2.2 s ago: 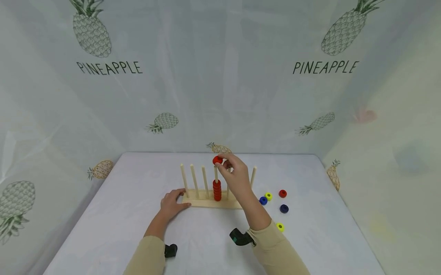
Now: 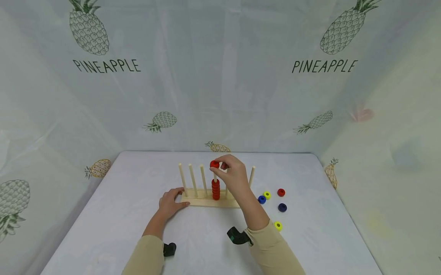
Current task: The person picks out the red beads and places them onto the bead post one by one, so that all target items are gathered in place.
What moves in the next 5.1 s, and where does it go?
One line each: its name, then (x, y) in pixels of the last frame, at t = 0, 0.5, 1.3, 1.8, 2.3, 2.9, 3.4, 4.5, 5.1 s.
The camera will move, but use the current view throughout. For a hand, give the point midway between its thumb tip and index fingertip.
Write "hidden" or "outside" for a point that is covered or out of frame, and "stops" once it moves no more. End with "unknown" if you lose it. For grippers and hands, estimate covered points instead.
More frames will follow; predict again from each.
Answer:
red bead: (214, 164) (216, 179) stops
right hand: (212, 167) (213, 167) (229, 167) (248, 171) (261, 174) (271, 182) (275, 187) (282, 195) (284, 195)

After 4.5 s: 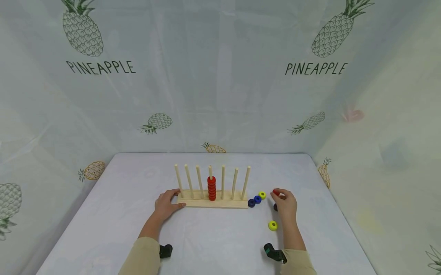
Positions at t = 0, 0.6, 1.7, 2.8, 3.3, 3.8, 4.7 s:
red bead: (276, 192) (276, 192) (276, 192) (274, 182) (266, 178) (263, 172) (240, 167)
right hand: (277, 194) (279, 195) (279, 195) (278, 183) (270, 179) (267, 173) (241, 169)

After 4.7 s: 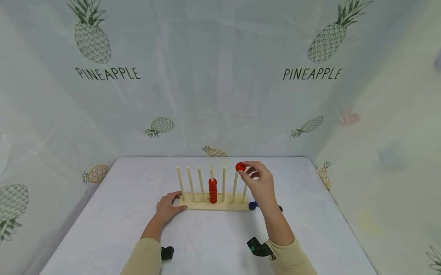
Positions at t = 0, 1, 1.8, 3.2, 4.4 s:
red bead: (240, 167) (218, 166) (215, 167) (211, 167) (211, 168)
right hand: (242, 170) (219, 169) (215, 168) (211, 170) (212, 172)

